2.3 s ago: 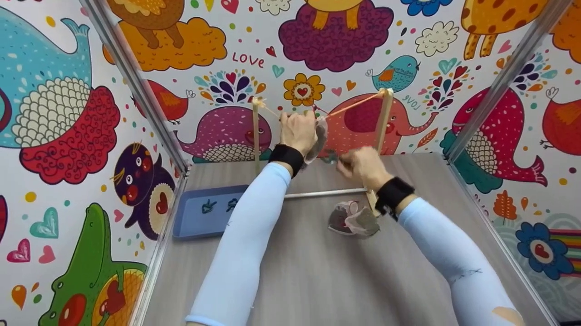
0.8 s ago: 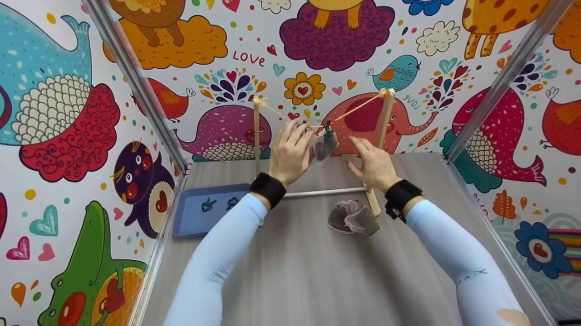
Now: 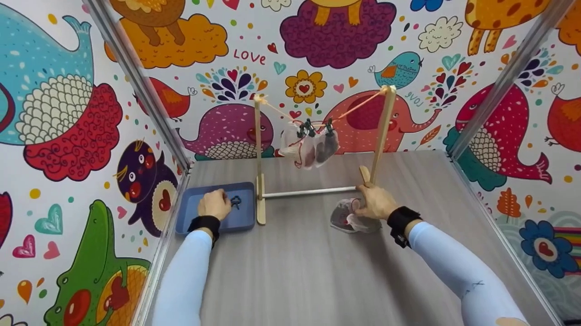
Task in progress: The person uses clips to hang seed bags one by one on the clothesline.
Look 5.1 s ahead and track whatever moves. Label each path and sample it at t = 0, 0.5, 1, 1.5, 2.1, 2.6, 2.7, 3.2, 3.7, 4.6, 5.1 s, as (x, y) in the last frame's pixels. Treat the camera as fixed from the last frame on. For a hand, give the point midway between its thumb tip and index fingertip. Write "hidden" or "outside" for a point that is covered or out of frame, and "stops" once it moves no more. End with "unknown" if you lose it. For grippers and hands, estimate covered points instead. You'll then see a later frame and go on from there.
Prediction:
green clip: (236, 202) (236, 202) (236, 209) (237, 217) (265, 202) (318, 195) (318, 194) (324, 197) (331, 195) (336, 202) (334, 201)
mesh bag of dark seeds: (341, 216) (341, 216) (341, 216) (341, 216) (341, 216) (341, 216) (341, 216) (341, 216) (341, 216) (310, 219) (299, 230)
left hand: (229, 202) (238, 212) (237, 222) (235, 218) (267, 204) (318, 201) (319, 199) (321, 197) (330, 230) (311, 230) (301, 228)
right hand: (355, 204) (354, 207) (352, 209) (351, 212) (336, 208) (321, 206) (324, 206) (327, 205) (344, 205) stops

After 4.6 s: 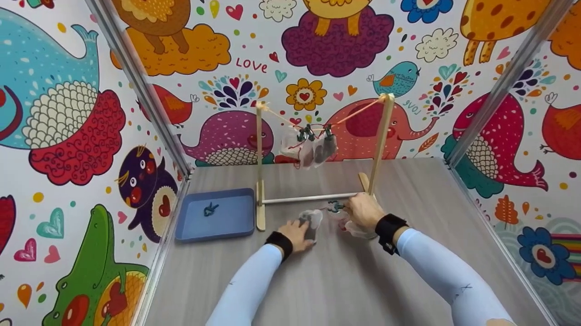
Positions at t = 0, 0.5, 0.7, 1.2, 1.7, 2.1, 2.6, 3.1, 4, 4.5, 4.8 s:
green clip: (336, 207) (334, 207) (337, 208) (338, 208) (339, 209) (340, 205) (322, 190) (308, 126) (288, 125) (289, 131) (289, 131)
mesh bag of dark seeds: (310, 225) (300, 236) (301, 237) (298, 241) (311, 211) (290, 166) (280, 141) (281, 141) (278, 146) (285, 147) (285, 148)
left hand: (310, 237) (301, 234) (301, 236) (304, 230) (306, 199) (290, 156) (273, 119) (278, 118) (277, 122) (276, 118) (254, 117)
right hand: (347, 215) (346, 215) (347, 216) (350, 217) (352, 219) (352, 214) (335, 198) (324, 140) (300, 133) (317, 142) (343, 160)

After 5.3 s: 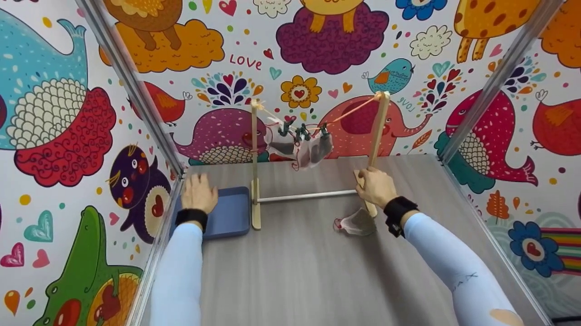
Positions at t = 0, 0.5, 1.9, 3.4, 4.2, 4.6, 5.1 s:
green clip: (205, 208) (205, 208) (230, 209) (324, 200) (341, 200) (346, 199) (351, 202)
left hand: (211, 183) (221, 219) (229, 214) (315, 214) (344, 245) (345, 235) (344, 214)
right hand: (358, 186) (355, 202) (348, 210) (332, 211) (349, 210) (356, 209) (360, 211)

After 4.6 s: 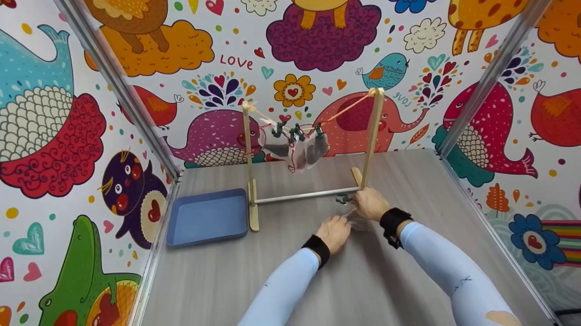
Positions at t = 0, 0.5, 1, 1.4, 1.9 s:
green clip: (343, 198) (348, 201) (347, 202) (344, 184) (347, 116)
mesh bag of greenish seeds: (355, 222) (342, 222) (349, 157) (332, 125) (334, 135)
left hand: (343, 234) (342, 214) (346, 146) (330, 118) (332, 120)
right hand: (354, 207) (358, 210) (357, 210) (355, 192) (366, 127)

